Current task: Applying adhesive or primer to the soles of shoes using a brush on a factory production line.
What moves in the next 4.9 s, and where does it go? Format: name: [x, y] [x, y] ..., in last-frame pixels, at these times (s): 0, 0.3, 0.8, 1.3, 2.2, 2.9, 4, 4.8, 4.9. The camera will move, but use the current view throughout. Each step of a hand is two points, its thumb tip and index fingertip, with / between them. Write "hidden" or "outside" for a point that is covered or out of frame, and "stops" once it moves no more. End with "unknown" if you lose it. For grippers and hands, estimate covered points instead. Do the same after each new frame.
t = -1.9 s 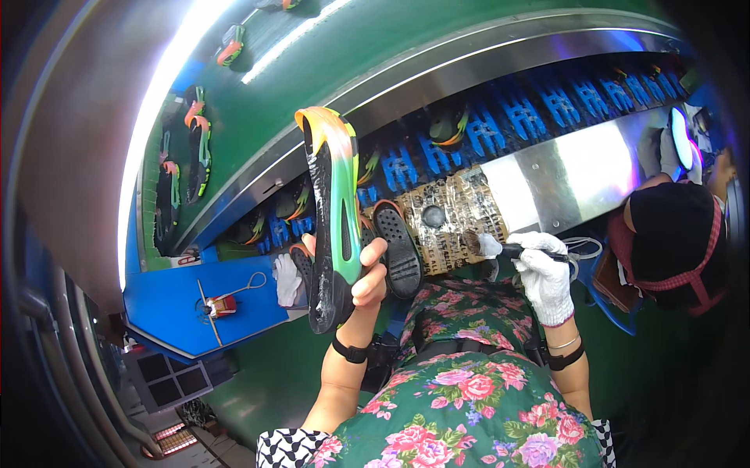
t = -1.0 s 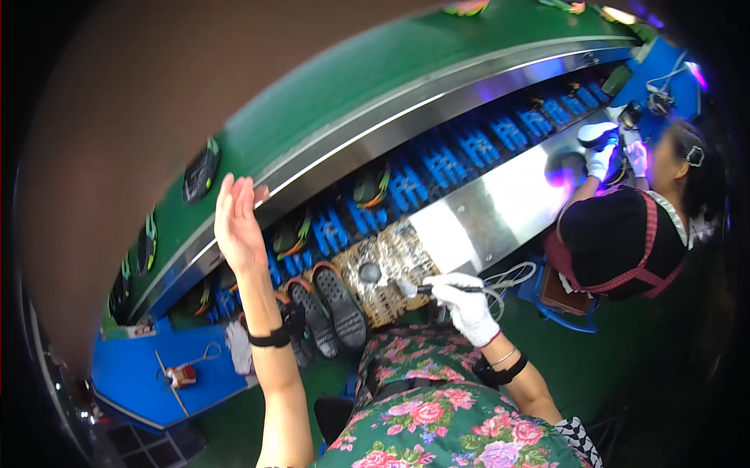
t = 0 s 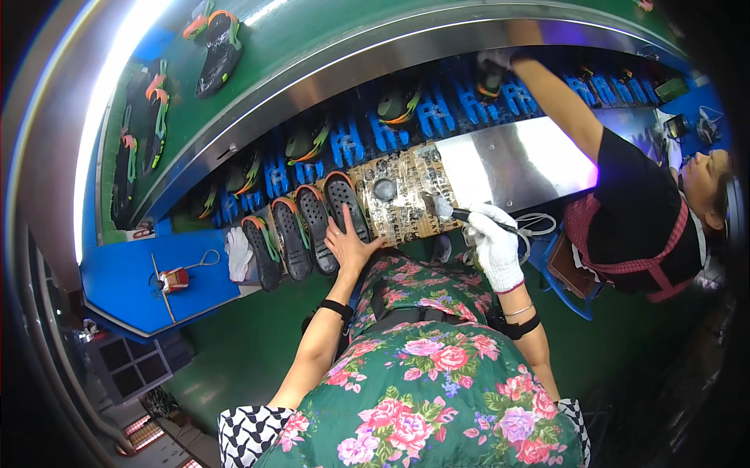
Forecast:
glue brush with feed tube: [459, 214] [459, 214] [459, 215] [475, 209] [488, 212] [522, 224] [450, 187] [386, 174] [375, 187]
black shoe sole with orange and green trim: [347, 208] [347, 208] outside outside outside stops
black shoe sole with orange and green trim: hidden hidden outside outside outside [456, 1] [421, 202] [392, 193] [383, 194]
left hand: [377, 239]/[343, 205] [372, 239]/[330, 204] [399, 27]/outside outside outside [409, 34]/[385, 5] [353, 168]/[428, 165] [343, 178]/[411, 178] [342, 178]/[408, 182]
right hand: [475, 220]/[474, 209] [474, 221]/[473, 211] [472, 223]/[471, 211] [486, 217]/[490, 210] [493, 222]/[497, 215] [529, 235]/[535, 231] [462, 209]/[465, 196] [398, 225]/[391, 200] [400, 225]/[393, 200]

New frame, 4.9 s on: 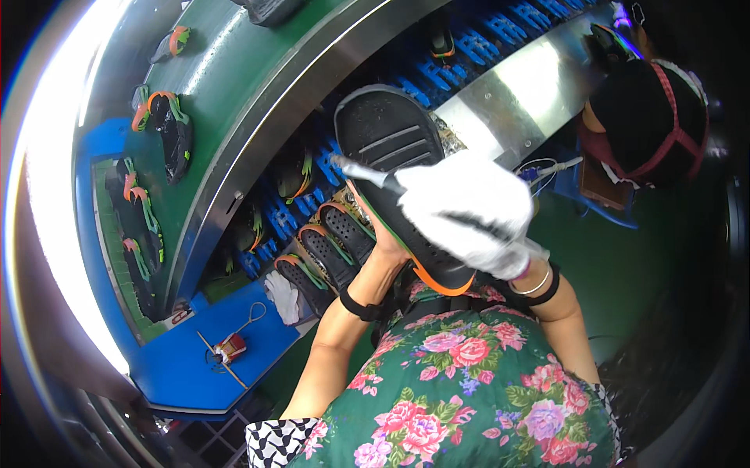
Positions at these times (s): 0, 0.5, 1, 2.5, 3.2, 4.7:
glue brush with feed tube: [391, 183] [400, 187] [407, 213] [434, 218] [447, 221] [462, 215]
black shoe sole with orange and green trim: [401, 187] [391, 194] [377, 184] [356, 152] [352, 151] [375, 126]
left hand: [353, 189]/[420, 166] [354, 205]/[409, 181] [343, 200]/[410, 169] [327, 170]/[403, 146] [333, 170]/[395, 143] [348, 138]/[425, 130]
right hand: [432, 211]/[416, 188] [424, 233]/[410, 218] [439, 238]/[425, 224] [457, 243]/[451, 228] [469, 241]/[465, 229] [483, 233]/[481, 219]

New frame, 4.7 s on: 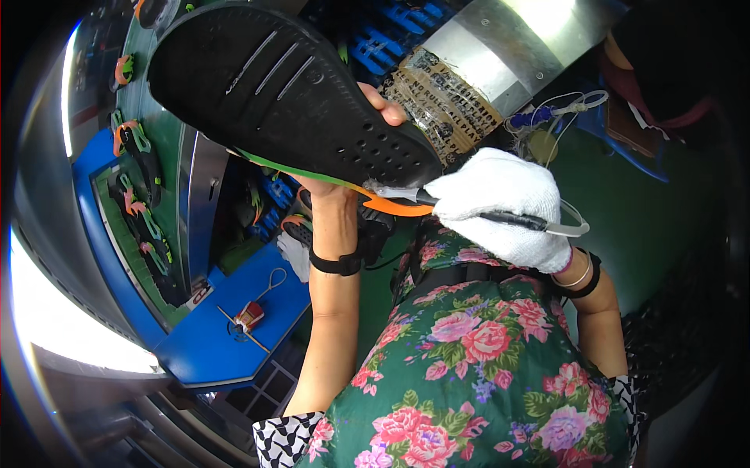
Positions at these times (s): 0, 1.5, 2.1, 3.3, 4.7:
glue brush with feed tube: [424, 195] [432, 194] [422, 206] [456, 189] [441, 201]
black shoe sole with orange and green trim: [293, 108] [296, 86] [288, 92] [288, 112] [302, 83]
left hand: [263, 134]/[360, 94] [239, 146]/[356, 61] [248, 139]/[353, 66] [277, 128]/[345, 85] [259, 130]/[377, 78]
right hand: [455, 217]/[448, 202] [462, 236]/[449, 228] [458, 247]/[445, 245] [487, 213]/[485, 202] [475, 236]/[470, 228]

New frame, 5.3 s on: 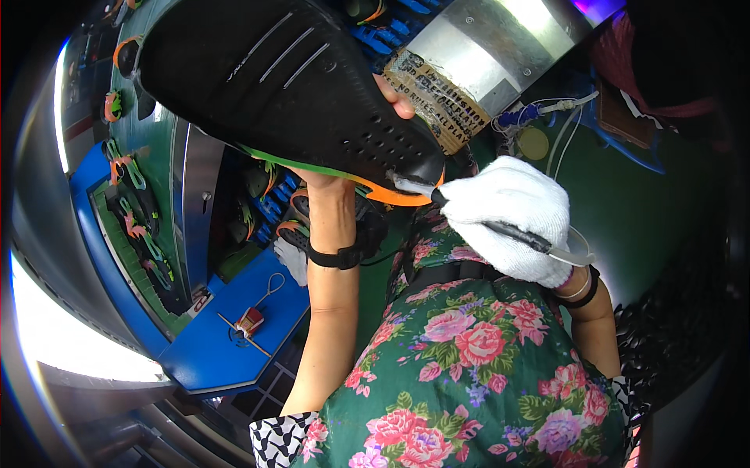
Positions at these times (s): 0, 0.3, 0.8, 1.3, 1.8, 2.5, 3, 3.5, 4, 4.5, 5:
glue brush with feed tube: [438, 195] [439, 189] [424, 236] [424, 198] [412, 237] [430, 111] [474, 104] [435, 85] [342, 97] [384, 62] [351, 155]
black shoe sole with orange and green trim: [299, 96] [299, 97] [342, 96] [388, 106] [420, 124] [400, 111] [418, 86] [416, 95] [397, 99] [367, 86] [337, 77]
left hand: [269, 123]/[366, 86] [271, 114]/[365, 81] [258, 104]/[383, 75] [283, 83]/[420, 68] [356, 67]/[435, 93] [374, 99]/[409, 87] [359, 95]/[399, 73] [342, 116]/[411, 86] [347, 131]/[405, 92] [316, 114]/[383, 59] [286, 112]/[375, 35]
right hand: [466, 219]/[463, 213] [464, 216]/[460, 205] [462, 263]/[447, 250] [452, 232]/[436, 224] [454, 263]/[434, 258] [454, 140]/[444, 118] [494, 144]/[495, 123] [468, 121]/[470, 115] [415, 159]/[378, 135] [433, 125]/[405, 98] [397, 190]/[380, 183]

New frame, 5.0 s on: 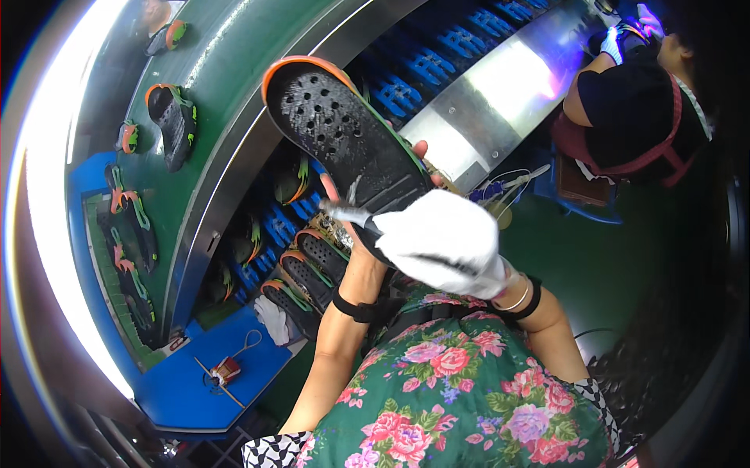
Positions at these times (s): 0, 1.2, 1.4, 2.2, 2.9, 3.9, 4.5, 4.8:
glue brush with feed tube: [373, 222] [378, 257] [392, 229] [405, 229] [404, 252] [378, 268] [437, 96] [393, 230]
black shoe sole with orange and green trim: [357, 158] [345, 140] [356, 144] [394, 140] [440, 162] [373, 144] [398, 159] [373, 156]
left hand: [310, 178]/[392, 129] [286, 159]/[384, 116] [292, 155]/[395, 121] [339, 124]/[383, 118] [377, 138]/[401, 143] [302, 126]/[376, 119] [350, 158]/[402, 150] [333, 161]/[388, 155]
right hand: [402, 250]/[394, 243] [404, 282]/[391, 269] [416, 248]/[412, 237] [434, 256]/[424, 242] [440, 282]/[417, 276] [406, 285]/[402, 278] [454, 132]/[451, 113] [408, 260]/[398, 251]

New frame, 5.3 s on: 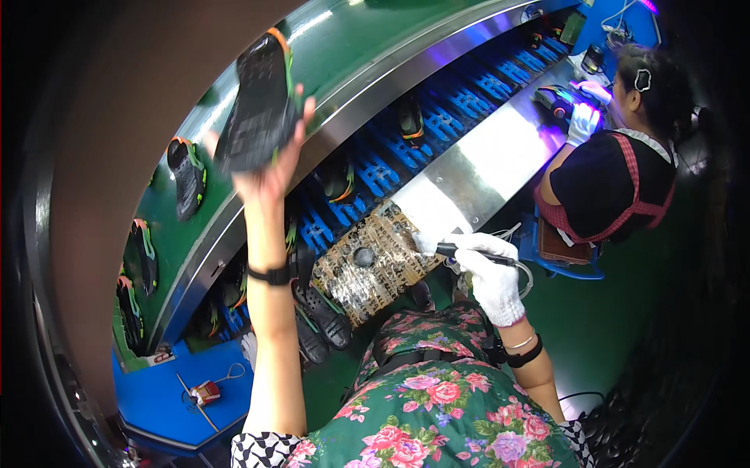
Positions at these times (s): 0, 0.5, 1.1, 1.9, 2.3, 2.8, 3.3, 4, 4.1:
glue brush with feed tube: [445, 248] [461, 260] [443, 262] [449, 266] [443, 267] [429, 264] [445, 235] [496, 243] [504, 244]
black shoe sole with orange and green trim: [260, 105] hidden hidden [238, 133] stops
left hand: [204, 128]/[276, 82] [281, 222]/[310, 206] [347, 355]/[359, 355] outside [358, 467]/[374, 465] [326, 347]/[336, 352] [321, 279]/[333, 272] [432, 14]/[438, 6] outside
right hand: [461, 259]/[460, 249] [477, 265]/[472, 251] [458, 263]/[450, 249] [466, 268]/[460, 255] [461, 270]/[455, 258] [445, 267]/[442, 260] [461, 250]/[455, 239] [508, 253]/[509, 246] [516, 252]/[522, 244]

